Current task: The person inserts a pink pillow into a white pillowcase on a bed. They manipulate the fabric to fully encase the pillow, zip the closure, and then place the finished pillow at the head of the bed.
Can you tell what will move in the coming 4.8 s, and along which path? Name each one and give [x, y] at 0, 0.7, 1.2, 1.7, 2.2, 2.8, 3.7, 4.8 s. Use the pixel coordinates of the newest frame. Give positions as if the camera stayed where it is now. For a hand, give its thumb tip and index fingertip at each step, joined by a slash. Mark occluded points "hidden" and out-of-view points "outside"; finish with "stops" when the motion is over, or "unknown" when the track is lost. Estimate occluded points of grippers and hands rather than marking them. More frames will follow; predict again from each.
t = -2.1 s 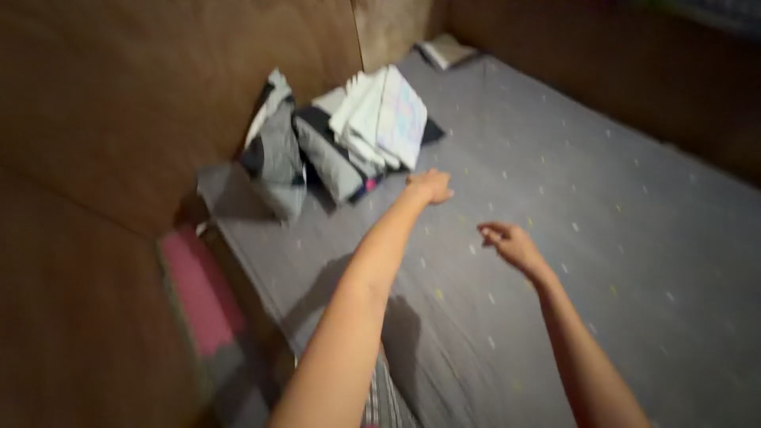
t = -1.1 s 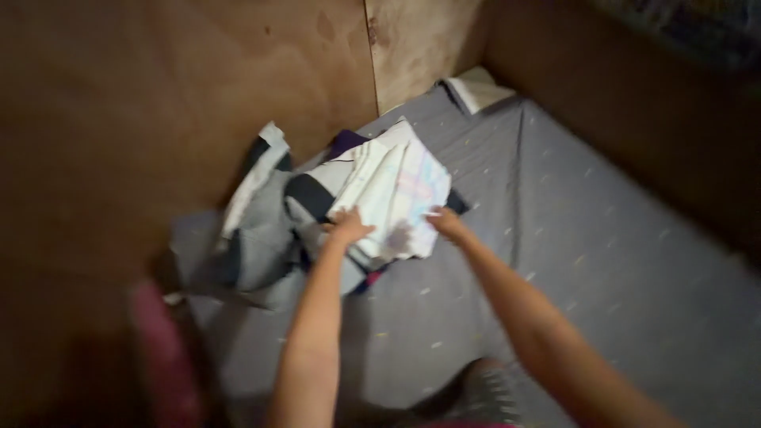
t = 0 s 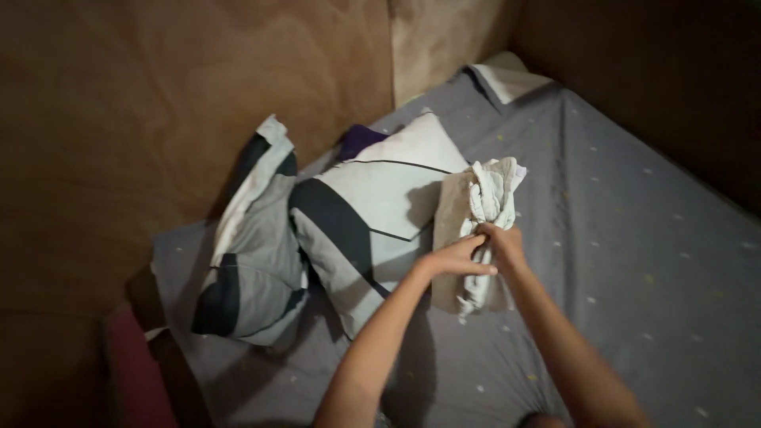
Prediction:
stack of folded white linens: [478, 232] [543, 285] stops
grey, black and white pillowcase: [375, 220] [372, 225] [377, 202] [379, 142] [424, 144] [498, 217] [536, 317] [569, 306]
left hand: [491, 273]/[492, 239] [400, 260]/[398, 253] [373, 190]/[370, 186] [373, 85]/[365, 64] outside/[331, 4] [431, 191]/[422, 184] [470, 192]/[460, 203] [567, 206]/[533, 223]
right hand: [487, 228]/[488, 228] [475, 260]/[480, 259] [430, 184]/[453, 182] [456, 148]/[486, 117] [571, 178]/[561, 175] [579, 151]/[559, 148] [533, 247]/[537, 239] [556, 199]/[564, 178]

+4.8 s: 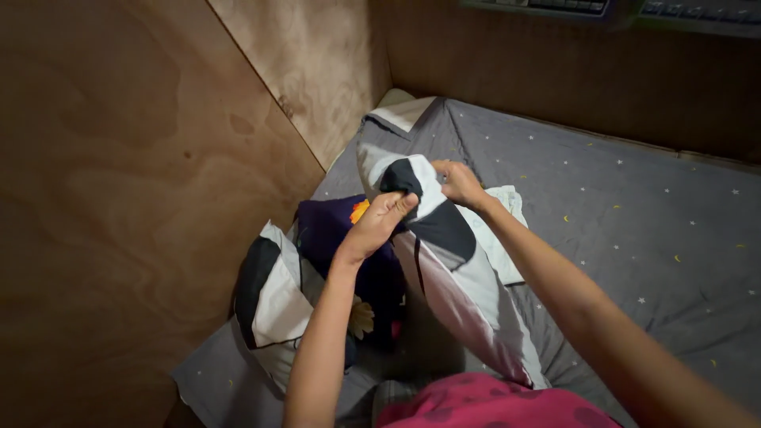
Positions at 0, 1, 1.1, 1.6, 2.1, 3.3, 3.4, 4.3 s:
grey, black and white pillowcase: [449, 259] [392, 243] [420, 241] [435, 231] [441, 237] [421, 254] stops
left hand: [414, 199]/[406, 218] [265, 233]/[254, 225] [333, 217]/[312, 201] [413, 192]/[406, 190] [401, 188]/[395, 193] [411, 216]/[409, 199] [413, 214]/[409, 199] [406, 214]/[408, 205]
right hand: [427, 187]/[424, 171] [363, 157]/[363, 159] [365, 190]/[357, 184] [466, 141]/[469, 135] [453, 191]/[466, 184] [416, 212]/[409, 196] [416, 209]/[410, 192] [418, 211]/[410, 186]

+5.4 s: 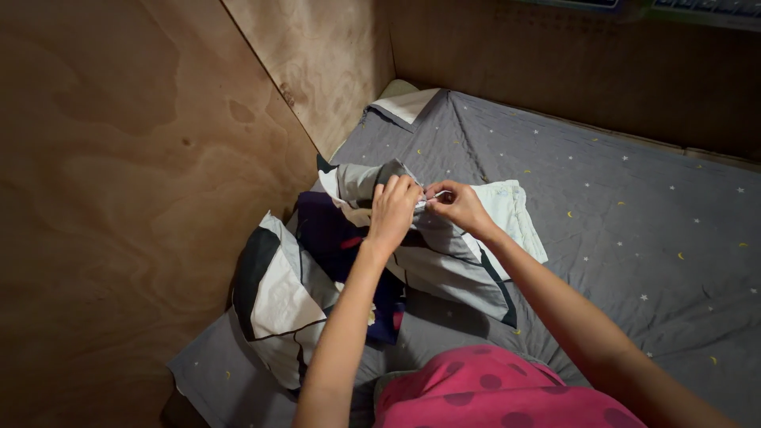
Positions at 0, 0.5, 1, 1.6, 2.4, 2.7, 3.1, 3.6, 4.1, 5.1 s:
grey, black and white pillowcase: [430, 247] [428, 247] [425, 252] [423, 252] [443, 240] [468, 223] [465, 260] [485, 266] [558, 282] [487, 267]
pink pillow: hidden hidden hidden hidden hidden hidden hidden [482, 233] [622, 276] [507, 220]
left hand: [419, 198]/[418, 195] [418, 189]/[416, 187] [420, 211]/[403, 214] [404, 214]/[409, 214] [332, 228]/[332, 227] [394, 211]/[391, 213] [385, 230]/[383, 232] [432, 220]/[437, 209] [595, 236]/[600, 242] [449, 141]/[445, 145]
right hand: [430, 203]/[430, 196] [429, 199]/[422, 197] [419, 205]/[414, 204] [412, 212]/[417, 208] [507, 171]/[506, 174] [500, 198]/[497, 175] [445, 224]/[437, 216] [507, 189]/[511, 182] [604, 243]/[614, 240] [534, 238]/[523, 210]

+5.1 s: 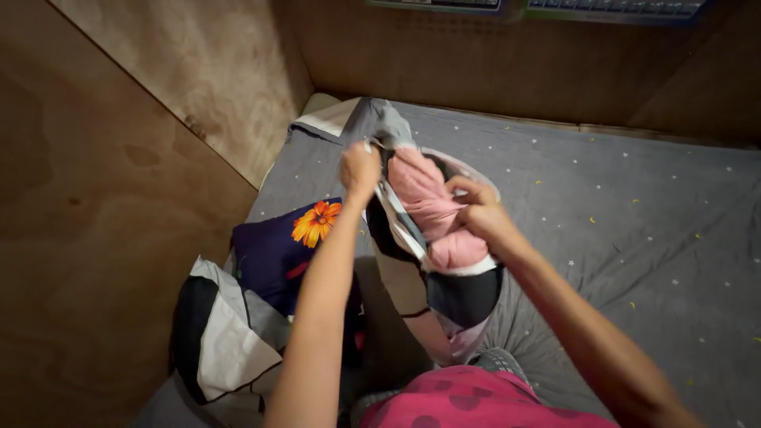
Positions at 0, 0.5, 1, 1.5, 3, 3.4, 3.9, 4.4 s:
grey, black and white pillowcase: [428, 262] [436, 194] [408, 211] [369, 218] [390, 198] [346, 215] [261, 218] [556, 89]
pink pillow: [434, 214] [518, 106] [492, 162] [486, 189] [505, 144] [536, 189] [596, 179] [590, 223]
left hand: [371, 147]/[369, 152] [369, 245]/[380, 256] [309, 230]/[326, 229] [223, 276]/[237, 266] [363, 245]/[374, 234] [258, 226]/[259, 226] [258, 184]/[253, 175] [641, 24]/[642, 4]
right hand: [461, 226]/[446, 202] [509, 148]/[504, 125] [499, 143]/[471, 144] [511, 136]/[492, 133] [547, 125]/[541, 101] [607, 81]/[601, 54] [620, 163]/[617, 147] [625, 217]/[622, 217]

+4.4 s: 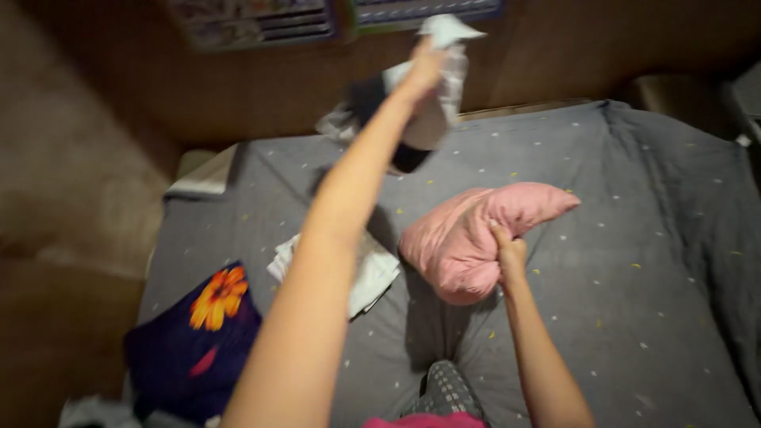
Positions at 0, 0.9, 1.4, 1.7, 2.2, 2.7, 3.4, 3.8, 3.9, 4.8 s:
grey, black and white pillowcase: [410, 107] [462, 187] stops
pink pillow: [470, 235] [389, 187] [251, 325] outside stops
white zippered pillowcase: [371, 267] [371, 267] [371, 267] [315, 252] [200, 275] [96, 324] [62, 397] outside outside outside
left hand: [450, 44]/[445, 26] [336, 243]/[330, 237] [256, 340]/[232, 328] [264, 352]/[243, 336] [239, 252]/[233, 240] outside [122, 303]/[118, 278] [49, 307]/[66, 278] [51, 296]/[71, 268] [119, 346]/[118, 333]
right hand: [495, 223]/[495, 220] [401, 164]/[384, 153] [338, 325]/[338, 319] [372, 276]/[379, 265] [247, 249]/[245, 235] [269, 194]/[264, 177] [48, 246]/[43, 256] [53, 283]/[23, 234] [60, 305]/[20, 249] [163, 324]/[143, 310]

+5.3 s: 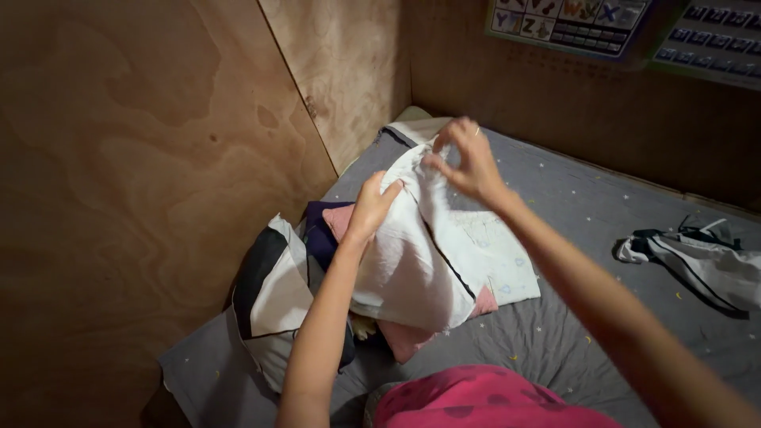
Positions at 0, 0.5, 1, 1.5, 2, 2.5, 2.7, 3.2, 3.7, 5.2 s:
white zippered pillowcase: [414, 247] [395, 247] [395, 241] [404, 239] [396, 229] [338, 175] [334, 218] [394, 252] [397, 254] [393, 261]
left hand: [402, 180]/[403, 176] [395, 183]/[392, 182] [379, 177]/[365, 177] [389, 182]/[395, 181] [382, 164]/[387, 167] [263, 100]/[271, 91] [233, 159]/[224, 155] [405, 227]/[402, 221] [407, 230]/[403, 219] [416, 231]/[412, 224]
right hand: [425, 160]/[440, 146] [407, 190]/[410, 197] [407, 194]/[410, 186] [410, 187]/[413, 180] [408, 203]/[405, 186] [405, 243]/[391, 238] [415, 216]/[409, 206] [418, 197]/[415, 199] [418, 223]/[410, 204] [425, 217]/[422, 218]

